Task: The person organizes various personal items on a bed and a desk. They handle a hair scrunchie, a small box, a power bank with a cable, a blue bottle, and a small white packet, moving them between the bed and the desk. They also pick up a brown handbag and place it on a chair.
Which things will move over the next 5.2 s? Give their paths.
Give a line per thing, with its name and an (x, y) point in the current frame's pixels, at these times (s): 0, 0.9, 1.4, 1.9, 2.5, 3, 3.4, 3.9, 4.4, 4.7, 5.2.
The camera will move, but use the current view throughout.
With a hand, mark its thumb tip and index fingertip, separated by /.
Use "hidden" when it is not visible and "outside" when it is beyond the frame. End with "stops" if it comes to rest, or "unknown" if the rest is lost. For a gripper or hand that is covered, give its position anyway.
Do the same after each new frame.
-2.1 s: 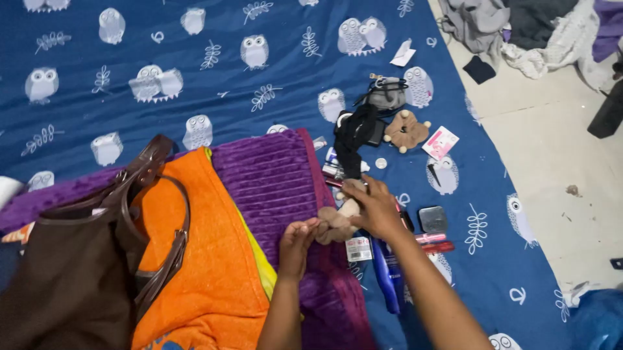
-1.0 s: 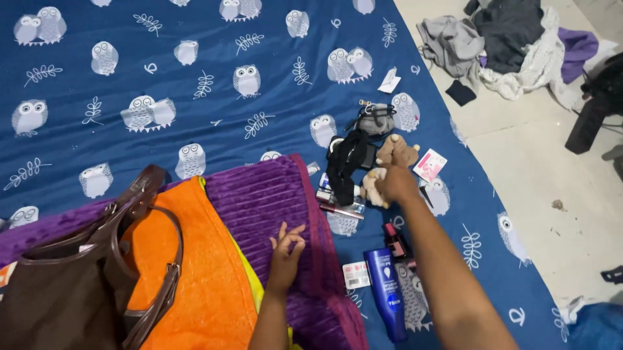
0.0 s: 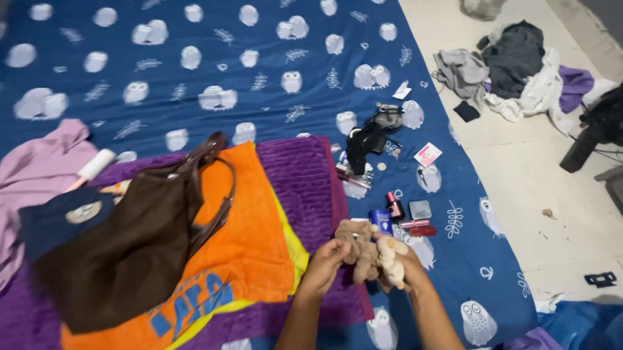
cream and tan scrunchie bunch: (391, 261) (340, 276) (363, 289) (378, 287) hidden hidden hidden hidden hidden hidden hidden
brown scrunchie with beads: (355, 241) (307, 302) (329, 291) (333, 264) hidden hidden hidden hidden hidden hidden hidden
left hand: (348, 246)/(348, 244) (316, 317)/(314, 315) (310, 301)/(312, 297) (301, 283)/(307, 278) unknown
right hand: (400, 254)/(386, 233) (329, 286)/(323, 282) (351, 299)/(355, 293) (357, 280)/(370, 267) unknown

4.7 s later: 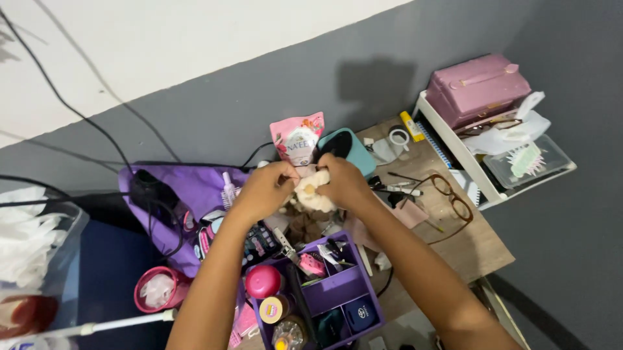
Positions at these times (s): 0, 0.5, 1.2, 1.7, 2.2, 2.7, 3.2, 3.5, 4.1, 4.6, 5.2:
cream and tan scrunchie bunch: (313, 192) (295, 228) (295, 228) (295, 228) hidden hidden hidden hidden hidden hidden hidden
dusty pink cloth: (362, 226) (354, 199) (365, 200) stops
left hand: (294, 181)/(297, 179) (302, 186)/(303, 183) (343, 273)/(340, 271) (333, 265)/(327, 276) (446, 329)/(442, 320) outside unknown
right hand: (316, 191)/(318, 168) (352, 189)/(346, 166) (344, 269)/(340, 243) (389, 261)/(391, 243) outside outside unknown

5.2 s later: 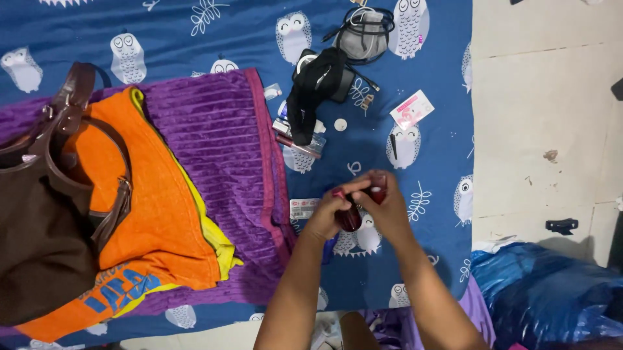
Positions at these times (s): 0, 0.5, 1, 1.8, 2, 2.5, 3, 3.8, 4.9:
dark bottle with pink cap: (347, 212) (332, 226) (308, 228) (293, 264) (286, 271) outside outside outside outside
pink and red lip gloss tubes: (376, 189) (345, 210) (329, 219) (314, 254) (308, 260) outside outside hidden hidden
pink and white packet: (412, 109) (412, 109) (412, 109) (391, 127) (386, 137) (271, 307) outside outside outside
black hair clip: (393, 147) (393, 147) (387, 145) (378, 142) (376, 141) (268, 330) outside outside outside
left hand: (348, 205)/(365, 176) (340, 211)/(347, 195) (311, 218)/(331, 200) (298, 251)/(318, 234) (291, 256)/(312, 236) outside/(221, 319) outside outside outside
right hand: (350, 194)/(372, 172) (348, 219)/(354, 188) (396, 126)/(397, 122) (381, 139)/(385, 134) (383, 144)/(386, 141) (296, 306)/(306, 294) outside outside outside

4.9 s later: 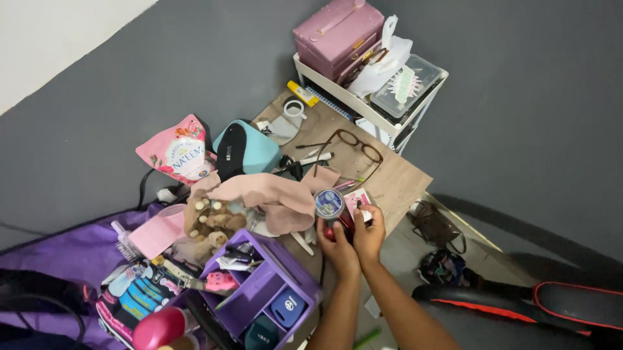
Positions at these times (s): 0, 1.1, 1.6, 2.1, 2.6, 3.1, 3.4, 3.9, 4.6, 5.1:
dark bottle with pink cap: (334, 233) (343, 248) (349, 245) (342, 253) (361, 280) hidden hidden hidden hidden hidden
pink and white packet: (358, 204) (375, 208) (375, 208) (375, 208) (375, 208) hidden hidden hidden hidden hidden
left hand: (337, 222)/(319, 216) (351, 239)/(322, 224) (321, 252)/(311, 228) (340, 260)/(331, 235) (488, 335)/(493, 311) outside outside outside outside outside
right hand: (359, 209)/(363, 207) (384, 224)/(392, 206) (347, 259)/(351, 237) (340, 260)/(346, 238) (483, 318)/(469, 313) outside outside outside outside outside

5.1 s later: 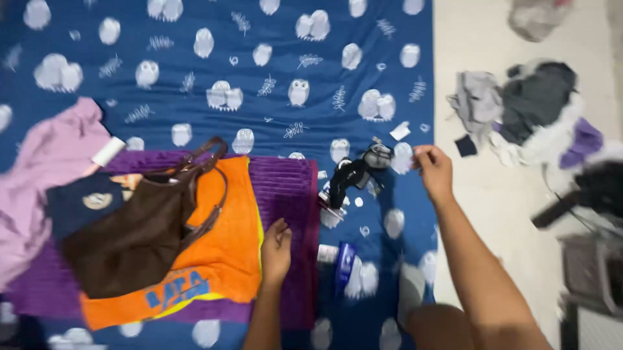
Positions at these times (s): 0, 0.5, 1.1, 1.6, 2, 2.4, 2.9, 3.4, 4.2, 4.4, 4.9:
black fabric band: (346, 179) (346, 179) (350, 173) (324, 187) (333, 184) (381, 201) (376, 208) (372, 212) (367, 208) (367, 208) (370, 201)
grey pouch with cables: (377, 156) (377, 156) (377, 156) (377, 156) (377, 156) (377, 156) (377, 156) (377, 156) (372, 161) (374, 164) (383, 191)
left hand: (290, 230)/(284, 218) (349, 198)/(349, 192) (354, 186)/(345, 169) (309, 195)/(309, 190) (332, 191)/(323, 180) (376, 191)/(373, 188) (373, 198)/(367, 193) (371, 200)/(368, 195) (362, 200)/(357, 196) (363, 201)/(360, 197) (375, 199)/(373, 194)
right hand: (419, 150)/(415, 151) (380, 176)/(378, 178) (376, 190)/(376, 191) (376, 190)/(377, 193) (380, 192)/(380, 194) (378, 196)/(376, 192) (373, 199)/(377, 193) (371, 201)/(370, 194) (374, 183)/(369, 160) (378, 174)/(372, 164) (386, 188)/(382, 178)

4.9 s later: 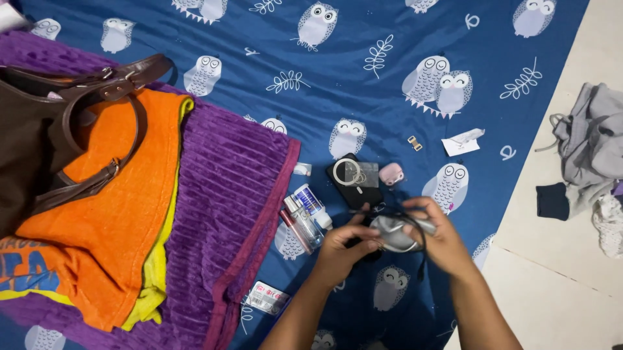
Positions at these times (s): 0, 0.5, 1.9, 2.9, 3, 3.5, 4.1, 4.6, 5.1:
black fabric band: (365, 248) hidden (336, 229) (329, 234) stops
grey pouch with cables: (397, 231) (378, 241) (341, 259) (329, 264) (329, 266) (325, 267) (328, 265) stops
black power bank with white ring: (354, 183) (354, 183) (354, 183) (341, 189) (340, 190) (347, 189) (344, 188) (342, 185) (340, 185)
small clear plastic packet: (364, 174) (364, 174) (354, 170) (346, 182) (346, 181) (350, 181) (344, 178) (346, 177) hidden
left hand: (377, 245)/(377, 233) (369, 239)/(373, 233) (334, 260)/(339, 249) (324, 265)/(329, 253) (323, 265)/(328, 253) (319, 268)/(323, 256) (323, 266)/(329, 253) stops
right hand: (404, 229)/(403, 209) (376, 242)/(369, 221) (357, 166)/(357, 160) (351, 214)/(336, 184) (352, 214)/(336, 185) (343, 153)/(341, 151) (346, 192)/(344, 189) (338, 185)/(342, 184) (335, 210)/(322, 171)

